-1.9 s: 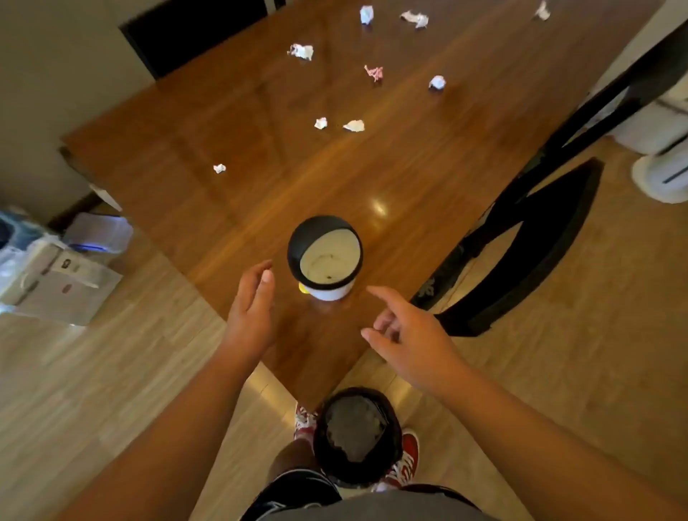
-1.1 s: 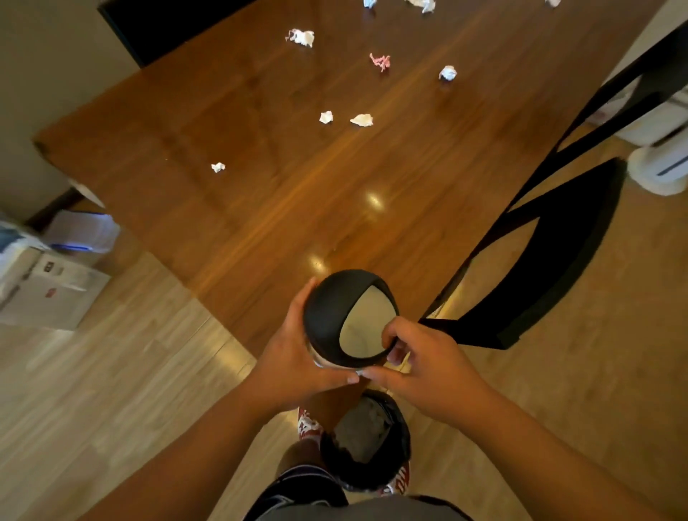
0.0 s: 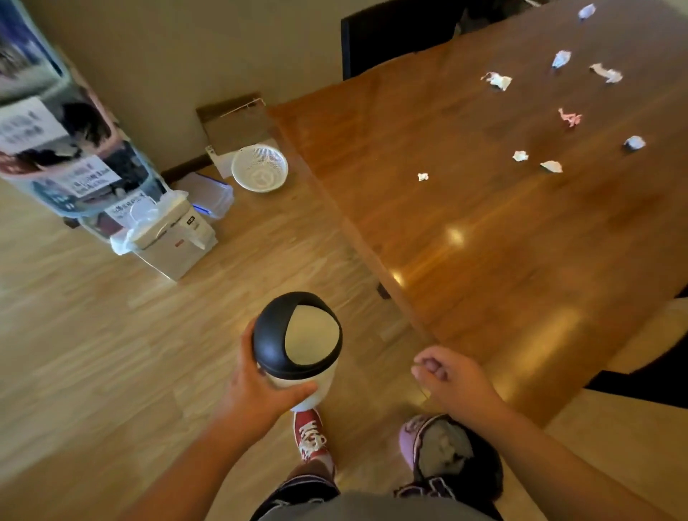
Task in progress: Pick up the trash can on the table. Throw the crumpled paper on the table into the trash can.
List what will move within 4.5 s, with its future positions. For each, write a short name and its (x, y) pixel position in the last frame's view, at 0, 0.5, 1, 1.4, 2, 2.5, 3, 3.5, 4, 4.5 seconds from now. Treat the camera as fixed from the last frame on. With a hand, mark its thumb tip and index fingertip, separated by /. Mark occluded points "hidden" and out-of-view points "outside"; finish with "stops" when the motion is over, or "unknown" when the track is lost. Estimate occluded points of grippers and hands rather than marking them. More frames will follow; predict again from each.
small white trash can with black domed lid: (298, 347) (266, 245) (328, 133) (346, 86) (345, 59) (407, 56) (495, 66) (483, 68) (441, 50) (495, 60)
tiny white crumpled paper: (423, 176) (423, 176) (423, 176) (424, 174) outside hidden hidden hidden hidden hidden
small white crumpled paper: (520, 156) (520, 156) (520, 156) (520, 156) (520, 156) (520, 156) (520, 156) (515, 137) (456, 0) hidden
left hand: (317, 392)/(262, 316) (279, 285)/(238, 221) (333, 165)/(309, 117) (347, 117)/(335, 68) (330, 90)/(347, 38) (389, 88)/(410, 34) (482, 88)/(493, 50) (466, 96)/(483, 47) (422, 72)/(447, 39) (474, 88)/(501, 40)
right hand: (414, 372)/(416, 371) (395, 272)/(397, 273) (418, 182)/(432, 182) (421, 174)/(425, 174) outside (452, 105)/(465, 107) (517, 151)/(537, 154) (515, 136)/(514, 138) (462, 0)/outside (534, 137)/(545, 144)

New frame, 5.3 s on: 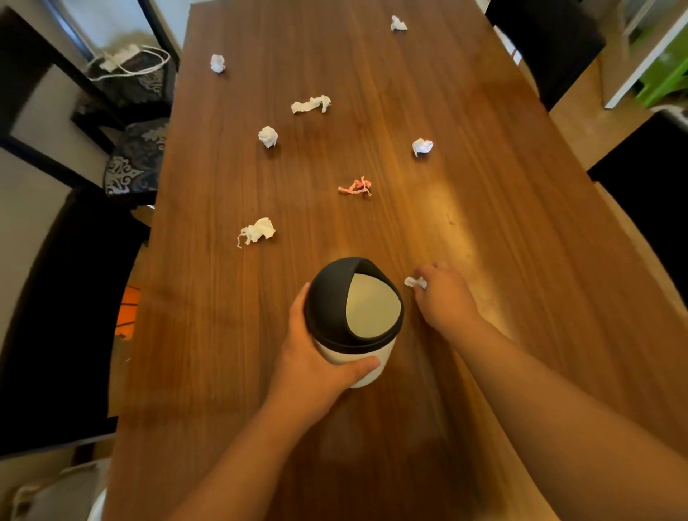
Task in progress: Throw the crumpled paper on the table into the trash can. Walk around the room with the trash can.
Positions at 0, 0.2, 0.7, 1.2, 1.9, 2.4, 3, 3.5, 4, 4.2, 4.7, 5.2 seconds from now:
small white trash can with black domed lid: (354, 317) (336, 370) outside outside hidden outside outside outside outside outside outside outside
flat white crumpled paper scrap: (415, 283) (426, 346) hidden hidden hidden hidden hidden hidden hidden hidden hidden hidden
left hand: (383, 368)/(313, 280) (363, 438)/(298, 323) outside outside unknown
right hand: (419, 282)/(415, 275) (427, 344)/(425, 342) unknown

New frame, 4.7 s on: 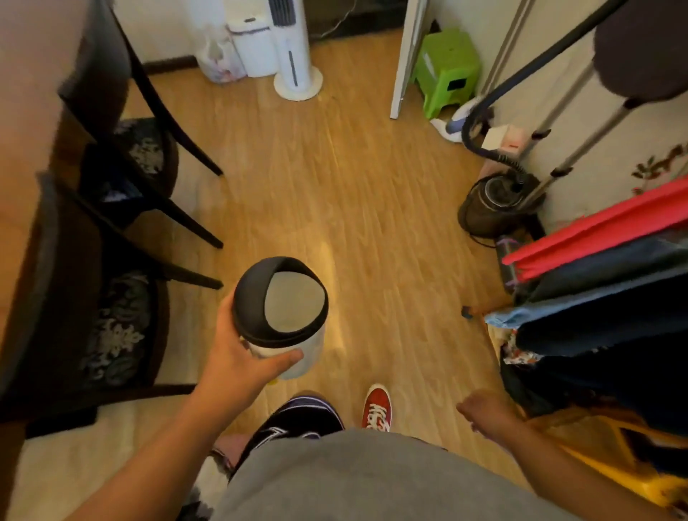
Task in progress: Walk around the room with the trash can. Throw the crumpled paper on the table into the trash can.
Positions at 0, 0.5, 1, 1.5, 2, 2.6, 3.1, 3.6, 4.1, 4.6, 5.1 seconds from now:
small white trash can with black domed lid: (281, 314) (198, 219) (192, 69) (107, 69) outside outside outside outside outside outside outside
left hand: (300, 355)/(248, 284) (225, 242)/(166, 204) (213, 83)/(158, 57) (144, 75)/(62, 68) outside outside outside outside outside outside outside
right hand: (456, 408)/(461, 415) (359, 233)/(363, 236) (372, 182)/(379, 186) (243, 94)/(246, 92) (11, 70)/(4, 72) outside outside outside outside outside outside

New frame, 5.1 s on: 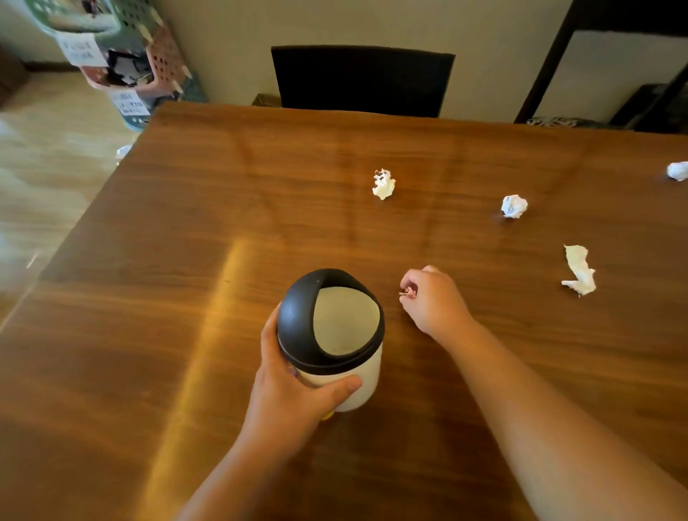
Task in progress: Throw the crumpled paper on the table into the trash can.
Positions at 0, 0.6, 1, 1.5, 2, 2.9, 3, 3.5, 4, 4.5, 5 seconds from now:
small white trash can with black domed lid: (331, 336) (224, 436) (208, 379) (301, 263) (311, 285) outside outside outside outside outside outside
pink twisted paper scrap: (409, 291) (293, 383) hidden hidden hidden hidden hidden hidden hidden hidden hidden
ragged white crumpled paper: (383, 185) (383, 185) (383, 185) (383, 185) (377, 216) outside hidden hidden hidden hidden hidden
left hand: (358, 389)/(290, 306) outside/(184, 370) (237, 450)/(166, 317) (325, 303)/(262, 235) (342, 324)/(275, 256) outside outside outside outside outside outside
right hand: (402, 294)/(402, 288) (238, 397)/(255, 345) (321, 326)/(344, 291) (389, 210)/(391, 180) (389, 219)/(376, 211) outside unknown

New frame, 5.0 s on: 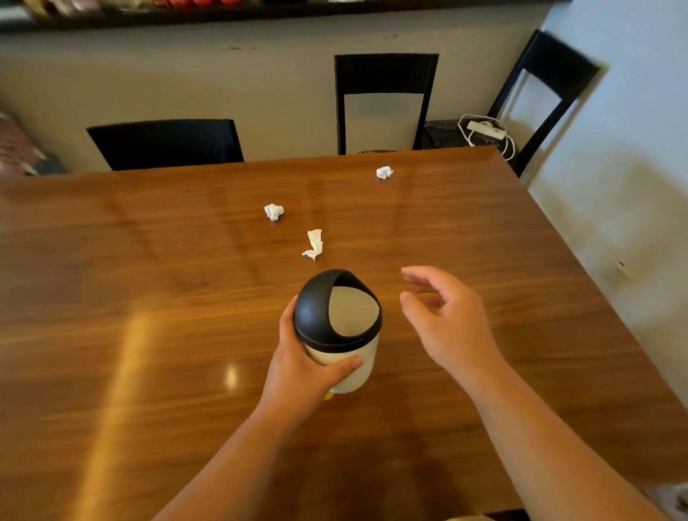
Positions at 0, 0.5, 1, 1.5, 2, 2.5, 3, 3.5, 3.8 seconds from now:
small white trash can with black domed lid: (338, 327) (230, 259) (225, 260) (228, 291) (257, 296) (202, 262) (196, 249) (213, 279) (244, 318)
long white crumpled paper strip: (314, 244) (314, 244) (310, 250) (324, 274) hidden hidden hidden hidden hidden
round white crumpled paper ball: (274, 212) (274, 212) (274, 212) (274, 212) (274, 212) (274, 212) (270, 213) (316, 276) (370, 225)
left hand: (366, 363)/(300, 291) (247, 288)/(205, 236) (242, 288)/(199, 242) (246, 320)/(205, 268) (282, 329)/(229, 268) (218, 286)/(175, 244) (211, 269)/(174, 234) (231, 306)/(188, 262) (259, 359)/(225, 289)
right hand: (402, 294)/(399, 264) (316, 265)/(321, 246) (315, 250)/(306, 246) (313, 274)/(307, 272) (244, 289)/(254, 252) (273, 249)/(278, 241) (272, 224)/(267, 204) (304, 275)/(310, 262) (353, 215)/(374, 192)

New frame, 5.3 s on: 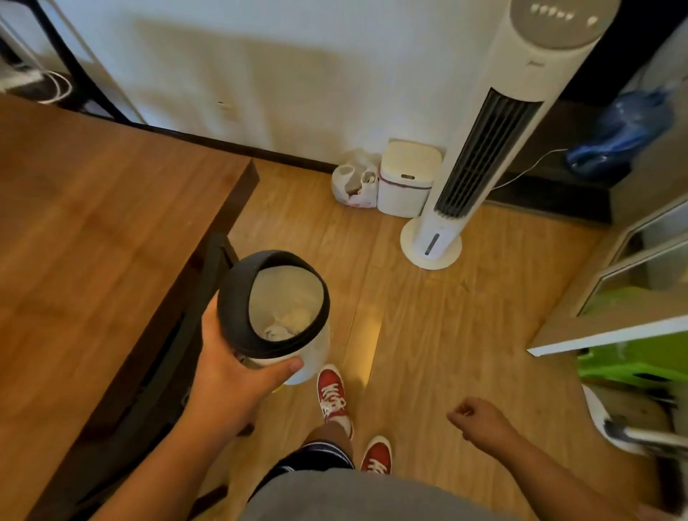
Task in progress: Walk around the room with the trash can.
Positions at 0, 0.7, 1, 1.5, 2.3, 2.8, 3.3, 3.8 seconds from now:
small white trash can with black domed lid: (276, 314) (291, 98) (318, 35) (246, 43) outside outside outside outside
left hand: (304, 369)/(235, 283) (309, 135)/(267, 75) (336, 64)/(300, 17) (274, 61)/(217, 34) outside outside (16, 4)/outside outside
right hand: (446, 416)/(455, 423) (421, 238)/(428, 244) (439, 210)/(445, 215) (353, 117)/(357, 121) (292, 67)/(297, 66) (198, 46)/(201, 45) (116, 45)/(122, 45) (29, 38)/(29, 36)

